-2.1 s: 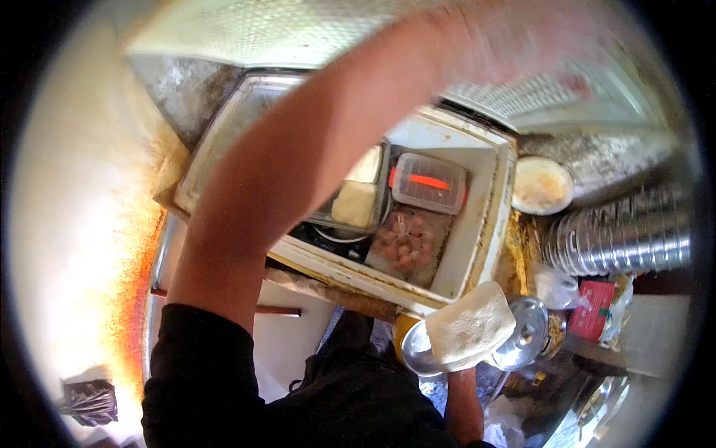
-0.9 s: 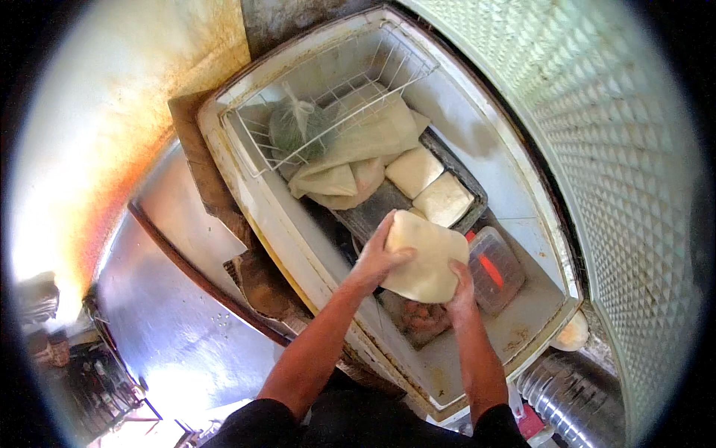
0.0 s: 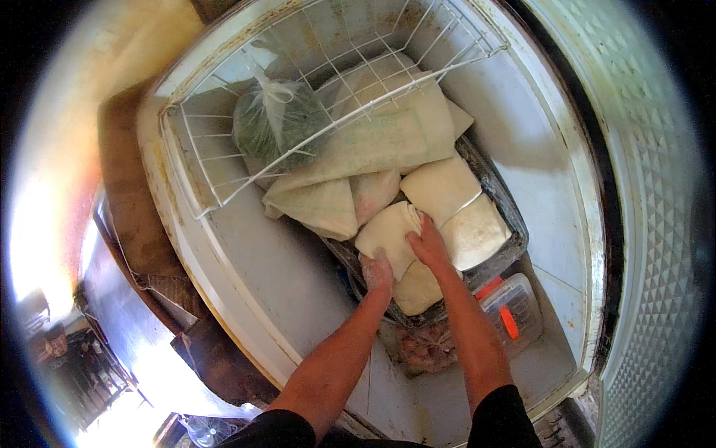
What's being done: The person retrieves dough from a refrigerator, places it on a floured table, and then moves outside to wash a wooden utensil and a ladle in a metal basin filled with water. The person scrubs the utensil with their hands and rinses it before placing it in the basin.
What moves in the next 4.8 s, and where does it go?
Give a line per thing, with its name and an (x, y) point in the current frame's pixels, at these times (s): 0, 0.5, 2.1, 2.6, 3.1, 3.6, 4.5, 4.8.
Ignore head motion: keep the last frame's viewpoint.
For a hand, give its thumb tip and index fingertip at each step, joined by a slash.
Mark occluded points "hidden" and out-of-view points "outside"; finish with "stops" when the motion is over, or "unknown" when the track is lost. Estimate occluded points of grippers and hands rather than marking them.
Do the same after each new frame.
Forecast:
chest freezer lid: (654, 190) (654, 190) (654, 190) (654, 190) (627, 290) (499, 443) (492, 442) (492, 442)
printed white flour sack: (364, 146) (369, 135) (392, 211) (402, 223) (402, 223) (402, 223) hidden hidden
left hand: (380, 247)/(367, 246) (338, 178)/(332, 159) (417, 346)/(421, 333) unknown
right hand: (410, 234)/(420, 211) (430, 305)/(435, 294) (481, 288)/(497, 274) (442, 426)/(453, 420) outside outside outside outside

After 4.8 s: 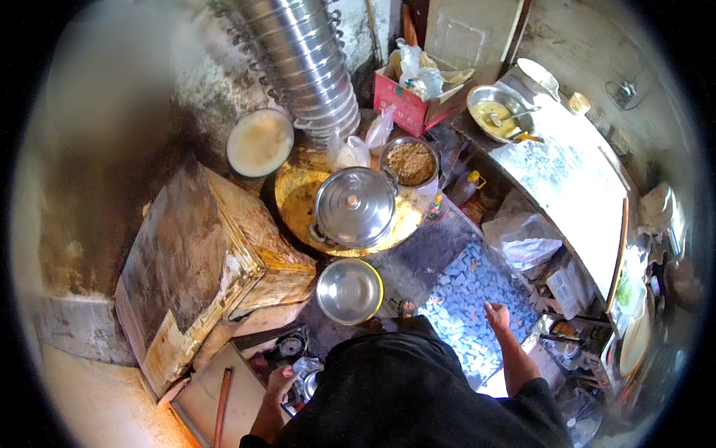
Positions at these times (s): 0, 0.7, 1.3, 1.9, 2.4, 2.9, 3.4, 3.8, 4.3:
long wooden rolling pin: (619, 252) (619, 252) (619, 252) (616, 245) (604, 184) (618, 156) stops
left hand: (296, 374)/(290, 370) (326, 336)/(323, 328) (384, 350)/(378, 350) (437, 262)/(428, 252) (478, 266)/(470, 264) (504, 275)/(497, 271) (609, 257)/(608, 252) (636, 299)/(633, 297) (639, 296)/(640, 291)
right hand: (483, 305)/(486, 312) (479, 354)/(484, 359) (546, 346)/(544, 348) (598, 298)/(604, 300) (612, 233)/(614, 235) (605, 206)/(606, 204) (626, 328)/(624, 331) (636, 301)/(631, 304) (641, 297)/(637, 294)

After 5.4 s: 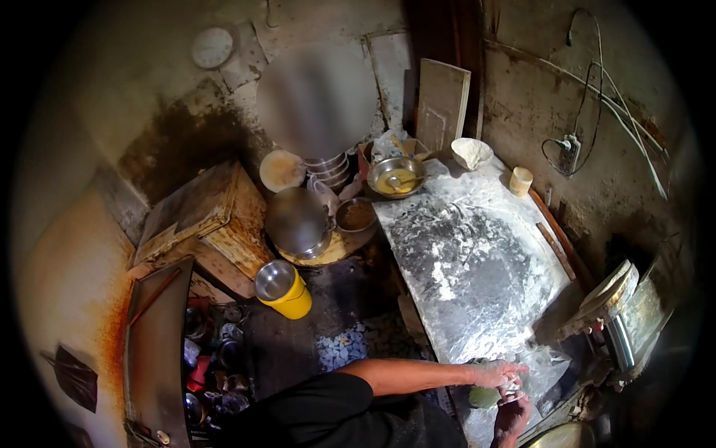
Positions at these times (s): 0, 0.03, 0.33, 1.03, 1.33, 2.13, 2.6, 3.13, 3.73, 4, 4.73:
chest freezer lid: (185, 211) (185, 211) (185, 211) (185, 211) (185, 211) (185, 211) (185, 211) (172, 220) (181, 216) (179, 212) (185, 229)
plastic bag of chopped greens: (488, 393) (484, 392) (484, 393) (477, 379) (453, 358) (234, 285) (166, 322) (155, 298) (148, 272) (142, 257) hidden
left hand: (510, 383)/(529, 369) (509, 383)/(529, 368) (495, 385)/(522, 367) (500, 384)/(509, 385) (435, 358)/(456, 329) (220, 290)/(223, 287) (159, 321)/(161, 324) (148, 298)/(151, 301) (140, 269)/(143, 271) (135, 254)/(138, 255) (144, 263)/(145, 269)
right hand: (521, 395)/(517, 387) (517, 393)/(514, 383) (505, 386)/(501, 383) (482, 398)/(503, 381) (451, 373)/(453, 363) (252, 268)/(258, 264) (245, 229)/(250, 232) (241, 204)/(251, 208) (233, 183)/(246, 184) (228, 185)/(241, 183) (237, 201)/(249, 199)

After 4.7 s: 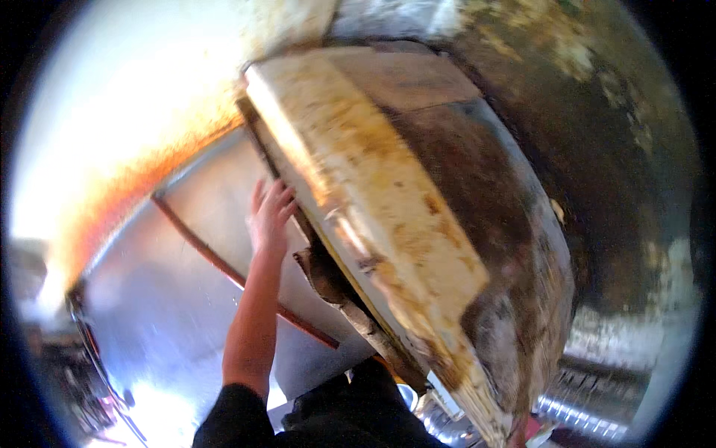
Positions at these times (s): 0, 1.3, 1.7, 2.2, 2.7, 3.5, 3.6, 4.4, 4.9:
chest freezer lid: (431, 224) outside stops
left hand: (274, 191)/(264, 182) (384, 412)/(390, 404) outside outside outside outside outside outside outside
right hand: (498, 388)/(499, 393) outside outside outside outside outside outside outside outside

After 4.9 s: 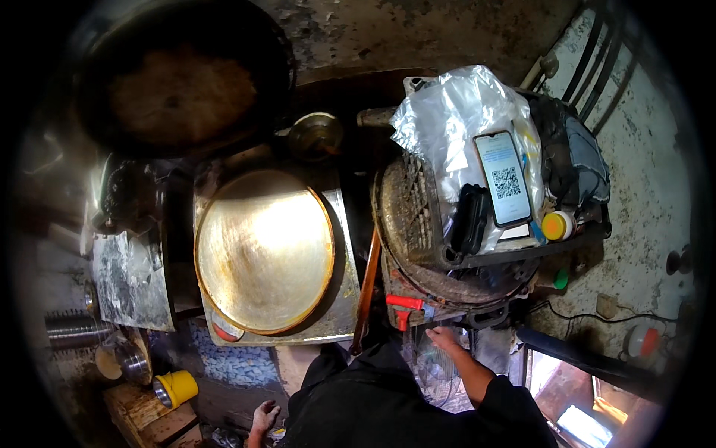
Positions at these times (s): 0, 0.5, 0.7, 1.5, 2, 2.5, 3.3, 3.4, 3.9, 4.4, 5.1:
left hand: (278, 409)/(274, 402) (278, 403)/(273, 396) (280, 401)/(275, 395) (282, 403)/(279, 396) (253, 421)/(253, 418) (282, 434)/(281, 431) (222, 425)/(222, 423) (203, 414)/(204, 414) (214, 399)/(215, 394) (234, 434)/(234, 430) (250, 444)/(250, 439)
right hand: (425, 330)/(430, 338) (424, 330)/(429, 335) (426, 326)/(430, 333) (363, 299)/(372, 300) (299, 345)/(306, 344) (312, 350)/(316, 347) (311, 408)/(324, 410) (328, 431)/(336, 431) (330, 445)/(336, 444) (368, 438)/(368, 443) (284, 403)/(289, 405)

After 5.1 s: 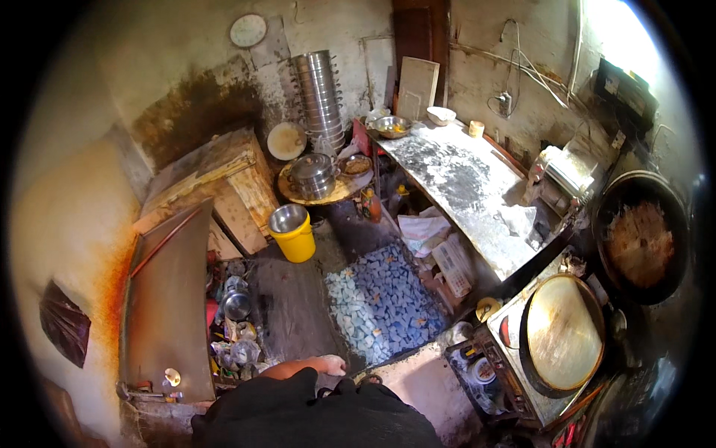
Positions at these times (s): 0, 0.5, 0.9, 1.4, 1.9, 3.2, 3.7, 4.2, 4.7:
left hand: (343, 374)/(343, 369) (341, 335)/(341, 333) (359, 332)/(358, 333) (375, 383)/(377, 378) (423, 416)/(426, 412) unknown
right hand: (451, 406)/(445, 410) outside outside outside outside unknown

